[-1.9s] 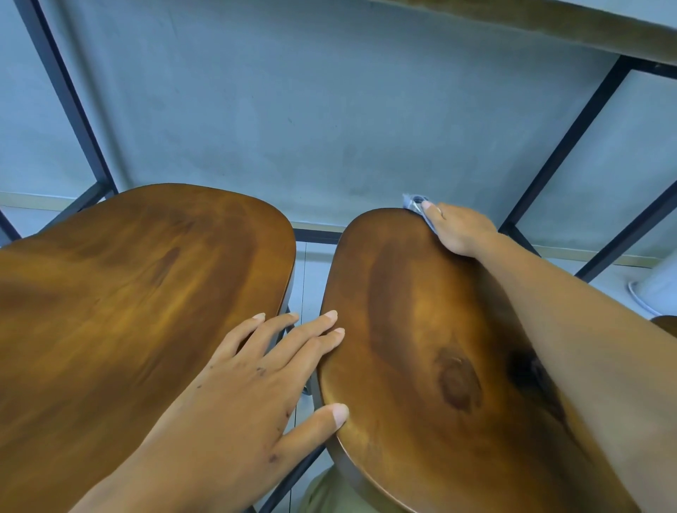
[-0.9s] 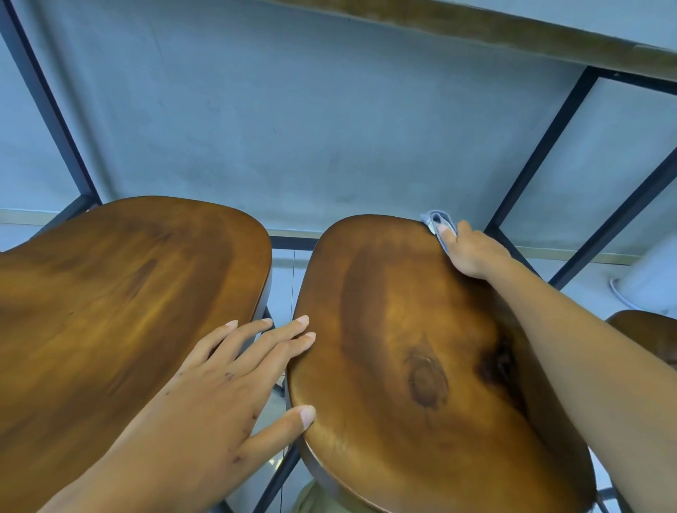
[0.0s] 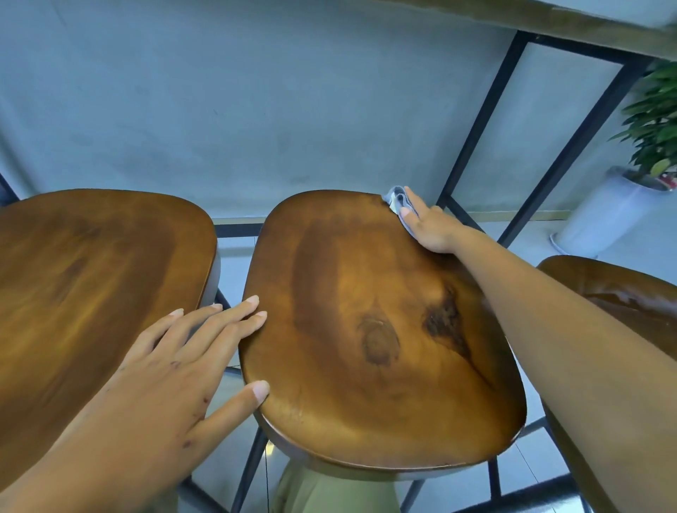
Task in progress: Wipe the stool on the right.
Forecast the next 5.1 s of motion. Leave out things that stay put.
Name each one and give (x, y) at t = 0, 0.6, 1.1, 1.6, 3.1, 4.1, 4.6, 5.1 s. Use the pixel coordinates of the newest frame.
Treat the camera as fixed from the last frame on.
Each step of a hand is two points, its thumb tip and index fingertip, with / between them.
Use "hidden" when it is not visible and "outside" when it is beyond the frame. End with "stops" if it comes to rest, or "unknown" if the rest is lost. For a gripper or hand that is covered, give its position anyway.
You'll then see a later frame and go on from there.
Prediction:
gray striped cloth: (399, 203) (442, 259) (446, 247) (484, 345) (410, 450) (339, 437) (354, 438) (261, 366)
left hand: (260, 380)/(261, 327) (259, 382)/(267, 318) (259, 386)/(267, 317) (259, 386)/(267, 315) (259, 391)/(267, 311) (245, 378)/(263, 313) (149, 401)/(166, 319) (142, 422)/(144, 327)
right hand: (404, 205)/(411, 186) (445, 267)/(459, 248) (446, 246)/(455, 242) (481, 352)/(499, 317) (352, 460)/(424, 421) (344, 476)/(294, 445) (364, 484)/(313, 454) (221, 443)/(231, 389)

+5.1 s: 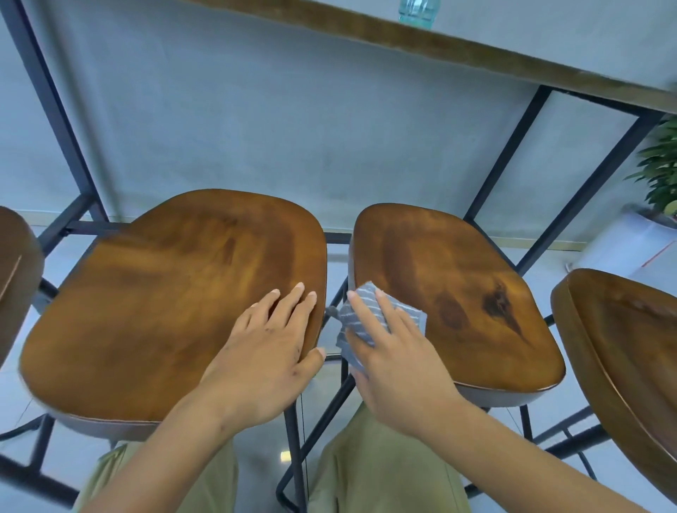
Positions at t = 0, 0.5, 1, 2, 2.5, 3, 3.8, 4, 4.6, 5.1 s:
gray striped cloth: (376, 320) (353, 287) (355, 270) (355, 243) (349, 219) (407, 183) (562, 302) (569, 304) (570, 281) (572, 288)
left hand: (323, 337)/(314, 281) (319, 339)/(312, 286) (320, 336)/(313, 281) (326, 335)/(317, 283) (330, 334)/(319, 280) (357, 325)/(351, 277) (532, 405)/(525, 347) (546, 411)/(547, 357) (542, 382)/(524, 332) (538, 386)/(522, 337)
right hand: (351, 369)/(351, 337) (330, 299)/(327, 301) (336, 286)/(341, 299) (337, 256)/(337, 269) (363, 208)/(367, 217) (428, 174)/(430, 186) (588, 292)/(577, 289) (576, 307)/(578, 290) (563, 277)/(575, 265) (563, 285)/(580, 274)

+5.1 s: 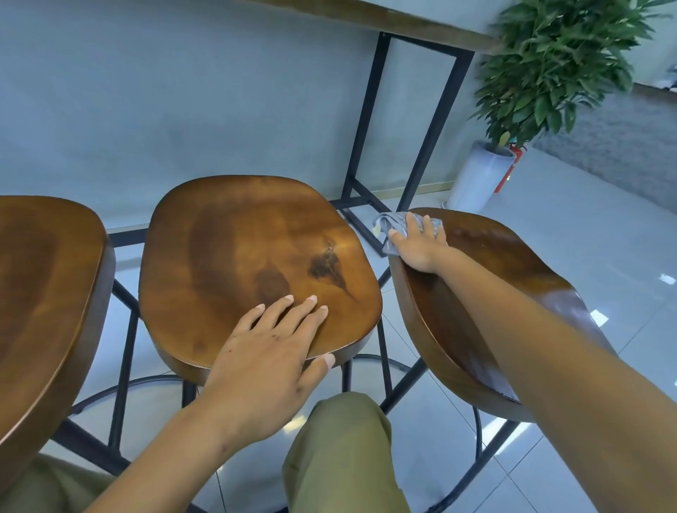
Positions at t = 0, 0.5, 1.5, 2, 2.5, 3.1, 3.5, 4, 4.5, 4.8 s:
gray striped cloth: (402, 230) (403, 251) (421, 307) (430, 300) (493, 359) (425, 239) (428, 261) (418, 213) (443, 253) (446, 235)
left hand: (334, 348)/(331, 298) (333, 346)/(332, 293) (338, 358)/(332, 300) (368, 325)/(357, 296) (434, 306)/(419, 267) (479, 328)/(463, 278) (480, 345)/(461, 298) (483, 343)/(466, 290) (483, 347)/(467, 293) (492, 350)/(476, 298)
right hand: (391, 230)/(409, 215) (393, 256)/(412, 233) (416, 315)/(430, 280) (429, 306)/(435, 276) (509, 370)/(485, 320) (423, 244)/(431, 224) (429, 269)/(430, 242) (420, 213)/(426, 200) (439, 260)/(448, 236) (444, 239)/(456, 220)

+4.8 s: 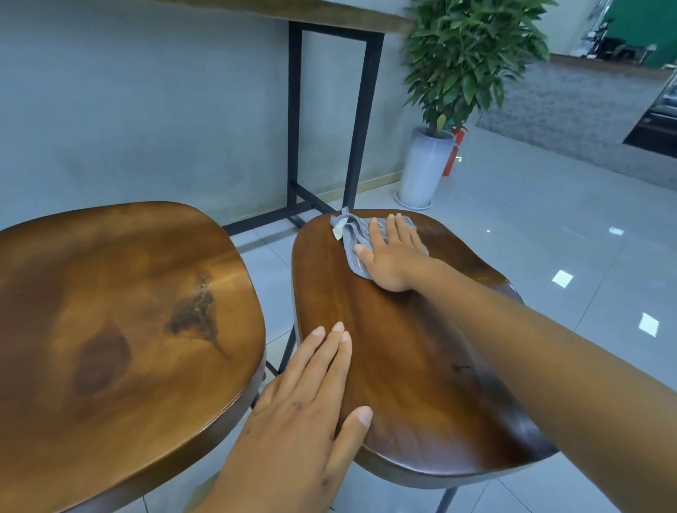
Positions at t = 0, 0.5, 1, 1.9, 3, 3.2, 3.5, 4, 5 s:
gray striped cloth: (363, 239) (386, 220) (410, 309) (440, 343) (461, 281) (458, 277) (474, 309) (441, 254) (390, 195)
left hand: (382, 414)/(365, 333) (386, 415)/(370, 336) (383, 417)/(360, 332) (383, 424)/(354, 328) (389, 427)/(360, 331) (386, 426)/(357, 331) (382, 422)/(362, 329) (318, 376)/(320, 299) (287, 368)/(277, 326)
right hand: (358, 245)/(373, 219) (378, 225)/(387, 203) (395, 324)/(405, 280) (421, 354)/(416, 305) (460, 281)/(464, 257) (448, 277)/(464, 254) (471, 321)/(464, 276) (433, 259)/(446, 233) (390, 194)/(404, 187)

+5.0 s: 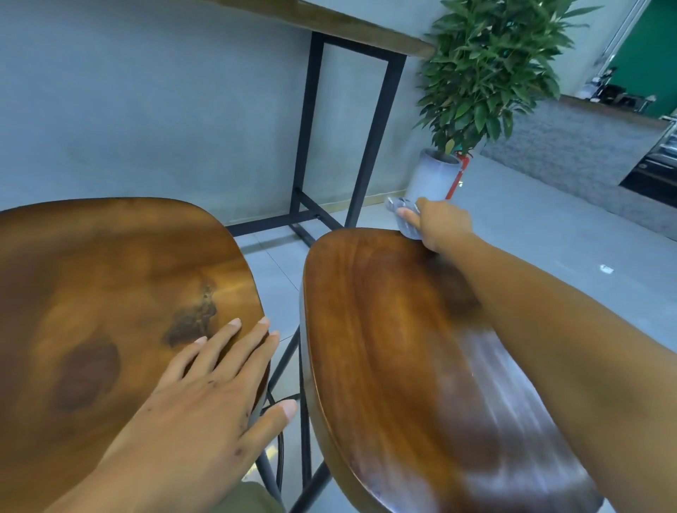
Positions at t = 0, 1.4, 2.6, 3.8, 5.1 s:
gray striped cloth: (406, 216) (369, 228) (441, 253) (502, 314) (586, 454)
left hand: (295, 398)/(284, 347) (273, 398)/(263, 358) (280, 404)/(289, 318) (277, 387)/(279, 331) (281, 393)/(278, 323)
right hand: (407, 215)/(421, 210) (365, 212)/(376, 232) (435, 252)/(456, 247) (498, 313)/(516, 324) (572, 450)/(596, 417)

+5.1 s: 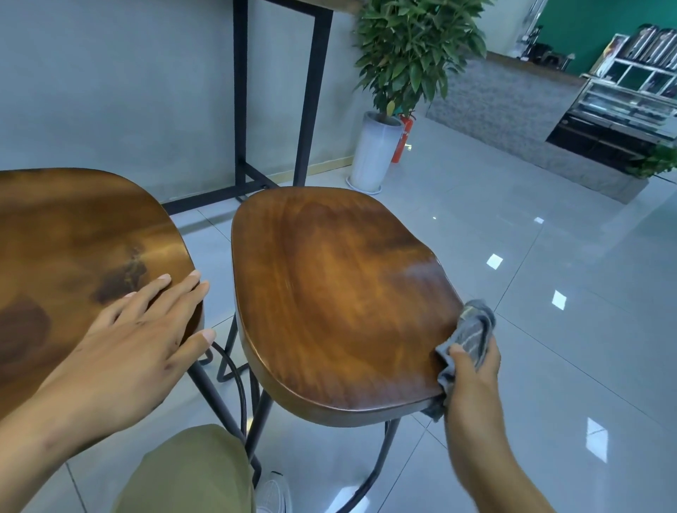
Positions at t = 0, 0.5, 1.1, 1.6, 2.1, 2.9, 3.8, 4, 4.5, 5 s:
gray striped cloth: (467, 344) (470, 342) (420, 373) (369, 405) (372, 406) (272, 294) (245, 242) (241, 228) (242, 265) (240, 237)
left hand: (207, 324)/(207, 274) (207, 321)/(207, 275) (207, 321)/(206, 272) (211, 322)/(208, 273) (208, 322)/(204, 275) (150, 329)/(155, 282) (150, 332)/(146, 277) (149, 332)/(145, 276) (147, 331)/(142, 273) (141, 335)/(146, 275)

